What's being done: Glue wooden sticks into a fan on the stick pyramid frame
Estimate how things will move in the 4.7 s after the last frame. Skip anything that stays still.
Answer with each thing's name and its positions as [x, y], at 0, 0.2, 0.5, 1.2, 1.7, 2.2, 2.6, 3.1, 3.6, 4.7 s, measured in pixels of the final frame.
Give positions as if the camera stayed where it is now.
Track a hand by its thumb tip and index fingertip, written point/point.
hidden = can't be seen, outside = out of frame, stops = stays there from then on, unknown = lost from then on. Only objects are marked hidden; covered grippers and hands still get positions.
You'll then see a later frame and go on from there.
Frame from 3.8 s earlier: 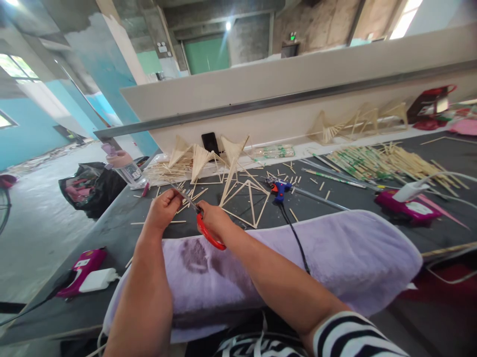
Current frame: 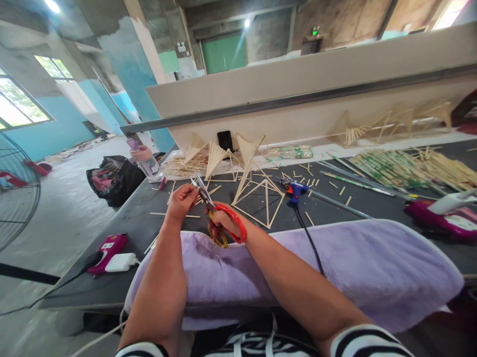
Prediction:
scissors with red and yellow handles: [210, 206] [211, 206] [213, 207] [215, 204] [215, 205] [207, 209] [203, 211] [207, 217] [207, 221] [189, 222]
bunch of wooden sticks: [195, 189] [196, 189] [193, 192] [196, 190] [196, 194] [178, 207] stops
left hand: [199, 191]/[197, 197] [200, 191]/[197, 197] [198, 198]/[196, 200] [203, 190]/[201, 190] [195, 188]/[193, 192] [143, 184]/[150, 179] [157, 180]/[156, 170] unknown
right hand: [212, 224]/[203, 212] [211, 221]/[204, 212] [217, 213]/[212, 208] [216, 210]/[213, 205] [213, 208]/[210, 209] [207, 221]/[206, 208] [200, 227]/[205, 202] [200, 224]/[208, 220] [206, 213]/[208, 204] [255, 186]/[249, 178]

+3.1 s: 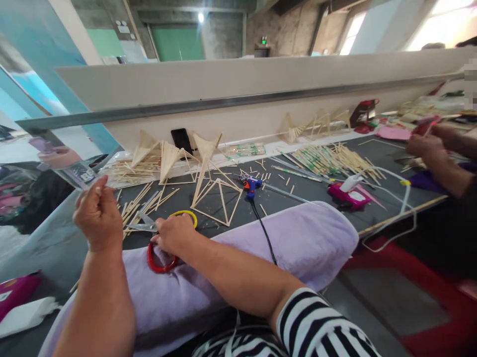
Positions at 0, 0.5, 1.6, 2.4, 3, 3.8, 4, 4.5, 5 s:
scissors with red and yellow handles: [157, 230] [156, 235] [128, 239] stops
blue hot glue gun: [252, 185] [252, 185] [252, 185] [248, 184] [254, 178] [242, 174] [238, 175] [245, 155] [216, 152]
single wooden stick: hidden hidden [151, 202] [174, 189] [163, 221] [183, 183] [179, 187] [171, 185] [173, 184]
right hand: [151, 239]/[161, 231] [158, 225]/[160, 214] [205, 189]/[199, 181] [248, 190]/[251, 194] [253, 184]/[257, 190] [243, 181]/[243, 183] [240, 182]/[240, 183] [242, 169]/[250, 162] [212, 172]/[209, 162]

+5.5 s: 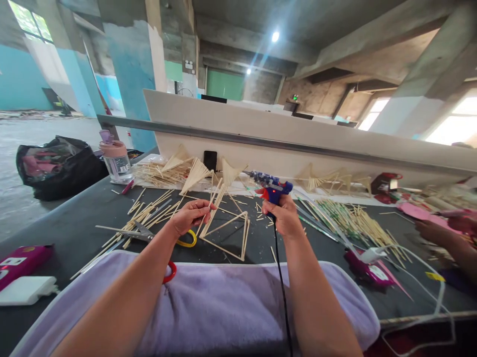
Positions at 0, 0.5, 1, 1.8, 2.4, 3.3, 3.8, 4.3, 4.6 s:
blue hot glue gun: [274, 187] [264, 196] [260, 198] [259, 198] [261, 197] [220, 232] [219, 231] [229, 223] [261, 198]
single wooden stick: [208, 209] [209, 213] [209, 215] [209, 215] [208, 215] [192, 204] stops
left hand: [211, 209]/[215, 210] [213, 211]/[219, 212] [215, 213]/[220, 214] [215, 214]/[220, 215] [212, 214]/[217, 217] [192, 194]/[196, 193] [193, 194]/[195, 193] [192, 195]/[195, 193] [196, 197]/[200, 196]
right hand: [265, 201]/[265, 193] [253, 205]/[254, 203] [249, 205]/[254, 209] [249, 204]/[252, 207] [252, 201]/[255, 204] [218, 239]/[230, 237] [218, 239]/[231, 238] [226, 233]/[237, 230] [260, 198]/[257, 205]

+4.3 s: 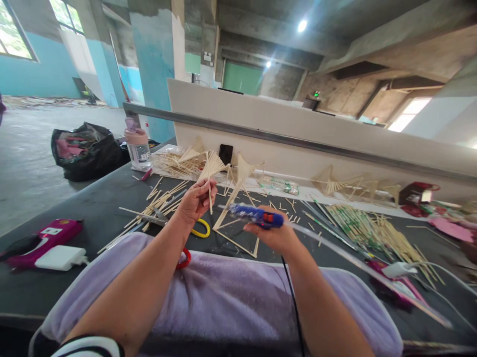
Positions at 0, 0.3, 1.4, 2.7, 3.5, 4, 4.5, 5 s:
blue hot glue gun: [259, 216] [290, 194] [281, 213] [268, 219] [268, 219] [268, 219] hidden hidden
single wooden stick: [210, 194] [213, 195] [229, 195] [230, 199] [231, 205] [231, 205] [232, 204] [234, 200]
left hand: [211, 185]/[214, 184] [215, 187]/[218, 188] [231, 202]/[232, 203] [233, 207]/[232, 210] stops
right hand: [244, 226]/[255, 225] [280, 195]/[275, 202] [279, 207]/[273, 211] [258, 185]/[258, 187] [249, 190]/[246, 191] stops

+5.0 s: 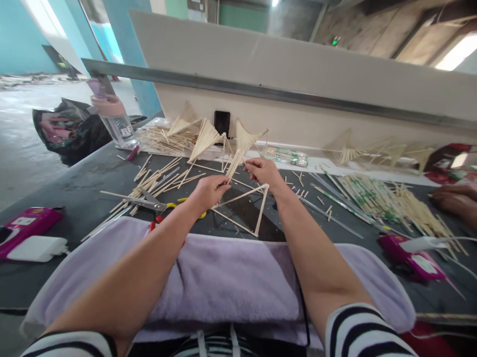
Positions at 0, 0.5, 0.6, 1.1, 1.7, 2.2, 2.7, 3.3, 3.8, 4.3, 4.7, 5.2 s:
left hand: [230, 187]/[231, 189] [229, 187]/[232, 181] [229, 187]/[232, 181] [229, 187]/[231, 179] [228, 185]/[226, 189] [225, 184]/[225, 188] [227, 186]/[227, 189] [219, 191]/[217, 191] [215, 204]/[213, 200] [216, 204]/[214, 201] [231, 184]/[228, 186] [235, 182]/[233, 188]

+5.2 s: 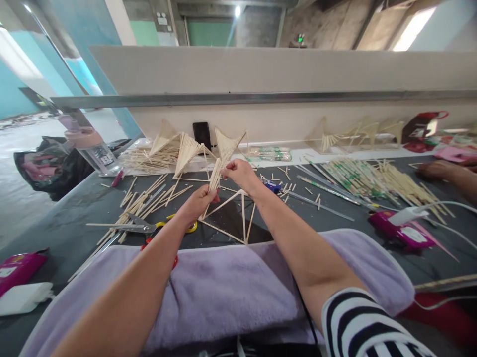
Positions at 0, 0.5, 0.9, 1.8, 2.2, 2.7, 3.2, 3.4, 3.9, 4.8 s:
left hand: [218, 190]/[218, 196] [217, 190]/[220, 195] [213, 201]/[218, 199] [203, 223]/[216, 205] [202, 224]/[216, 207] [201, 223]/[215, 206] [213, 183]/[211, 179] [222, 177]/[216, 166] [221, 176]/[217, 159] [221, 177]/[217, 160]
right hand: [220, 171]/[226, 171] [220, 169]/[227, 171] [220, 170]/[227, 171] [220, 171]/[227, 171] [220, 171]/[227, 171] [220, 171]/[227, 171] [219, 170]/[226, 172] [220, 170]/[226, 172] [218, 170]/[226, 171] [254, 137]/[256, 140]

